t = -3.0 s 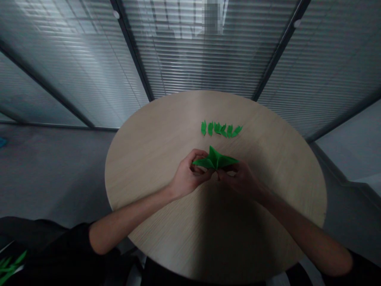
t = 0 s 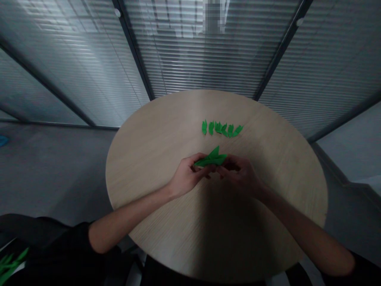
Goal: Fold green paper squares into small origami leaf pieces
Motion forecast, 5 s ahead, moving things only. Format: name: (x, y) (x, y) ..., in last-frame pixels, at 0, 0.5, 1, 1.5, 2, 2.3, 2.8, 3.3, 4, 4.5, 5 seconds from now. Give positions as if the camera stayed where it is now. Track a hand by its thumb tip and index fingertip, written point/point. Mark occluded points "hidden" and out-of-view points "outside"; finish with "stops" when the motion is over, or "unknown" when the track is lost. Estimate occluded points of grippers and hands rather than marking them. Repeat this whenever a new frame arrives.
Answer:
folded green origami paper: (213, 159) (212, 158) (214, 161) (215, 161) (215, 161) (216, 161) (215, 160) (215, 163) stops
left hand: (219, 169)/(213, 165) (217, 168)/(212, 159) (216, 166)/(211, 158) (213, 161)/(209, 160) (213, 160)/(209, 160) (214, 161)/(209, 160) (208, 153)/(210, 162) (216, 163)/(210, 162) stops
right hand: (214, 168)/(217, 169) (219, 161)/(220, 163) (217, 161)/(219, 165) (220, 157)/(220, 165) (221, 157)/(220, 166) (222, 157)/(221, 166) (221, 156)/(222, 166) (219, 159)/(219, 170) (217, 162)/(219, 173) (216, 162)/(218, 172) (207, 170)/(207, 177)

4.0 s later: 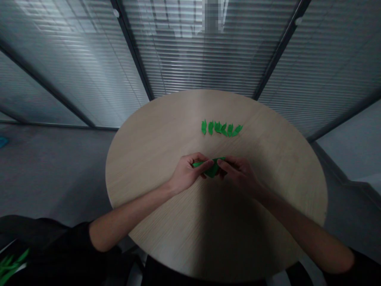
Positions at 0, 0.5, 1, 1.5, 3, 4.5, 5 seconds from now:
right hand: (216, 161)/(218, 172) (216, 161)/(218, 172) (207, 169)/(207, 177) (206, 170)/(210, 179) (211, 165)/(213, 175) (219, 155)/(220, 169) (217, 158)/(218, 172)

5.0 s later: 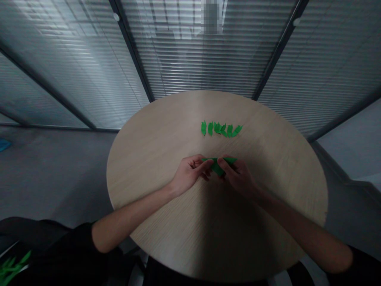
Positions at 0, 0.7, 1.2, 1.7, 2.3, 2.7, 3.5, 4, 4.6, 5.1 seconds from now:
right hand: (217, 159)/(218, 172) (216, 161)/(217, 172) (216, 162)/(216, 173) (213, 164)/(217, 176) (214, 163)/(215, 172) (216, 161)/(215, 172) (209, 169)/(213, 180) (213, 163)/(211, 175) (208, 172)/(213, 181) (209, 170)/(211, 179)

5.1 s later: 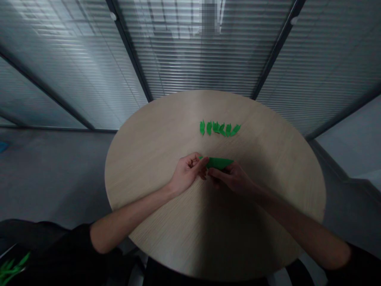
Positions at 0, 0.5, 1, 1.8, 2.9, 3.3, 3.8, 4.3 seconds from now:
right hand: (207, 170)/(210, 178) (208, 169)/(211, 178) (206, 170)/(210, 180) (215, 156)/(216, 170) (205, 173)/(206, 178) (205, 173)/(208, 179) (213, 157)/(214, 170) (207, 171)/(209, 176)

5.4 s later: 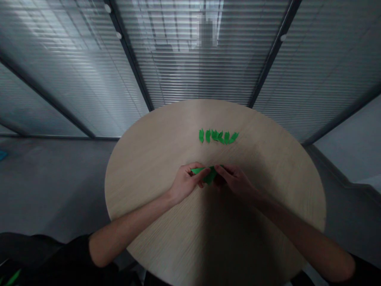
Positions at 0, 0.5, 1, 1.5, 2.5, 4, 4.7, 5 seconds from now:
folded green origami paper: (209, 174) (214, 169) (215, 165) (212, 162) (210, 169) (212, 176) (208, 172) (206, 174)
left hand: (213, 169)/(208, 176) (212, 167)/(207, 179) (209, 164)/(203, 177) (216, 174)/(208, 184) (212, 169)/(203, 161) (214, 173)/(211, 171) (219, 189)/(211, 170) (213, 173)/(208, 174)
right hand: (213, 165)/(213, 180) (218, 158)/(219, 174) (210, 170)/(214, 179) (215, 163)/(218, 172) (213, 168)/(213, 170) (215, 170)/(213, 172) stops

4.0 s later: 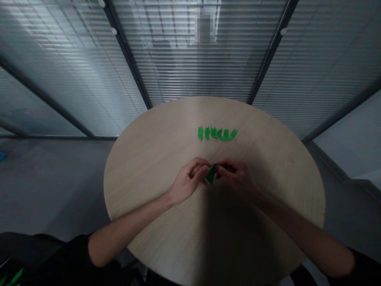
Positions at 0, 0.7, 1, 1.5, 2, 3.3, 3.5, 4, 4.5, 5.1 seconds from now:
left hand: (213, 170)/(210, 169) (218, 186)/(210, 167) (212, 170)/(207, 172) (211, 172)/(212, 169) (211, 172)/(210, 174) (214, 167)/(209, 174) (213, 165)/(210, 174) (214, 167)/(209, 176) (212, 165)/(207, 178) (212, 166)/(206, 180)

